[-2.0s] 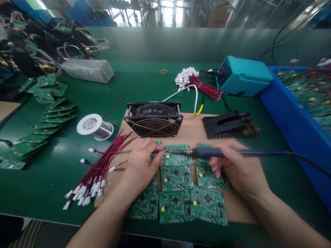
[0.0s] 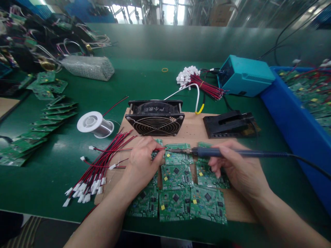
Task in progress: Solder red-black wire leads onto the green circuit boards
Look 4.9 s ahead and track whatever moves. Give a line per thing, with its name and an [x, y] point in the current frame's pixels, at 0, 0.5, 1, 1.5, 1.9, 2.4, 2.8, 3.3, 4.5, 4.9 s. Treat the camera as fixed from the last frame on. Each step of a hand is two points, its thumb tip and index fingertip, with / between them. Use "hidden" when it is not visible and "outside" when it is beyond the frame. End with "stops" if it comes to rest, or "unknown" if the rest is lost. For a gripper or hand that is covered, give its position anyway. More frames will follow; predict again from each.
blue soldering iron: [213, 152] [219, 149] [214, 152] [213, 152] [235, 142] [222, 151] [214, 154] [214, 154] [218, 156] [215, 156]
right hand: [217, 145]/[215, 151] [225, 143]/[222, 149] [218, 144]/[216, 150] [217, 146]/[216, 151] [246, 135]/[240, 142] [228, 145]/[224, 150] [219, 148]/[215, 151] [219, 149]/[214, 153] [226, 153]/[220, 155] [223, 153]/[217, 155]

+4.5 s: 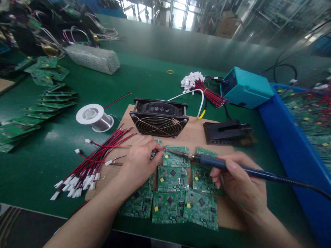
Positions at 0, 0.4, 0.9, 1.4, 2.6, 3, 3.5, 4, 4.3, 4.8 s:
blue soldering iron: [217, 163] [213, 162] [212, 163] [221, 159] [242, 153] [243, 153] [244, 152] [247, 152] stops
red-black wire lead with white connector: [157, 149] [157, 150] [157, 150] [157, 150] [158, 154] [156, 154] [156, 154] [119, 160] [119, 160] [155, 149]
left hand: [158, 149]/[160, 152] [159, 149]/[159, 152] [158, 149]/[159, 152] [158, 149]/[159, 152] [165, 150]/[167, 154] [165, 150]/[168, 154] [165, 150]/[167, 154] [164, 152]/[164, 155] [162, 151]/[163, 155] [161, 149]/[164, 148]
right hand: [225, 160]/[218, 161] [222, 160]/[216, 161] [220, 159]/[214, 161] [228, 155]/[222, 158] [253, 149]/[250, 154] [255, 149]/[252, 154] [255, 148]/[253, 153] [258, 147]/[255, 153] stops

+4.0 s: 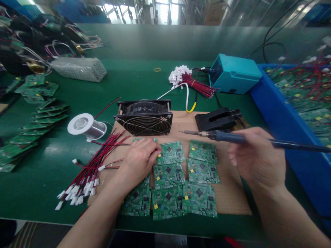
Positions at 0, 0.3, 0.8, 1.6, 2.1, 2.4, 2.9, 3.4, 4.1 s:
blue soldering iron: [232, 138] [233, 137] [232, 138] [226, 140] [227, 140] [226, 140] [224, 140] [225, 140] [214, 145]
red-black wire lead with white connector: [114, 163] [113, 163] [148, 148] [152, 150] [113, 162] [148, 149] [153, 150] [151, 146] [146, 148]
left hand: [158, 149]/[159, 152] [156, 149]/[157, 153] [155, 147]/[157, 146] [156, 148]/[158, 151] [155, 146]/[156, 151] [154, 146]/[155, 149] [157, 148]/[158, 151] [155, 143]/[156, 147] [153, 145]/[154, 149]
right hand: [241, 131]/[239, 137] [242, 131]/[238, 136] [241, 131]/[237, 137] [233, 134]/[232, 138] [234, 133]/[233, 139] [234, 135]/[231, 140] [231, 135]/[229, 140] [234, 135]/[230, 140] [220, 138]/[217, 144]

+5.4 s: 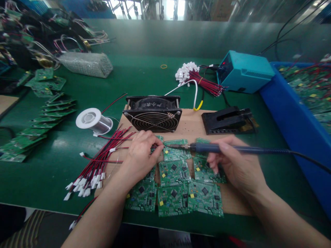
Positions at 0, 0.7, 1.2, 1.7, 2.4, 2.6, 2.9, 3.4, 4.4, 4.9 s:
blue soldering iron: [212, 148] [211, 148] [211, 148] [211, 149] [239, 139] [238, 139] [237, 138] [237, 138] [246, 137] [241, 136]
red-black wire lead with white connector: [155, 146] [154, 146] [155, 146] [155, 146] [155, 146] [155, 147] [156, 146] [157, 146] [148, 152] [148, 152]
left hand: [159, 143]/[159, 148] [160, 144]/[159, 148] [159, 144]/[160, 148] [158, 144]/[159, 148] [160, 144]/[159, 149] [159, 144]/[159, 149] [159, 144]/[160, 148] [158, 143]/[160, 148] [137, 160]/[146, 165] [146, 206]/[152, 207]
right hand: [217, 141]/[213, 146] [217, 142]/[212, 147] [215, 142]/[212, 148] [214, 142]/[212, 147] [248, 130]/[243, 138] [248, 130]/[242, 138] [248, 131]/[241, 138] [248, 130]/[239, 136] [259, 130]/[248, 135] [252, 130]/[244, 134]

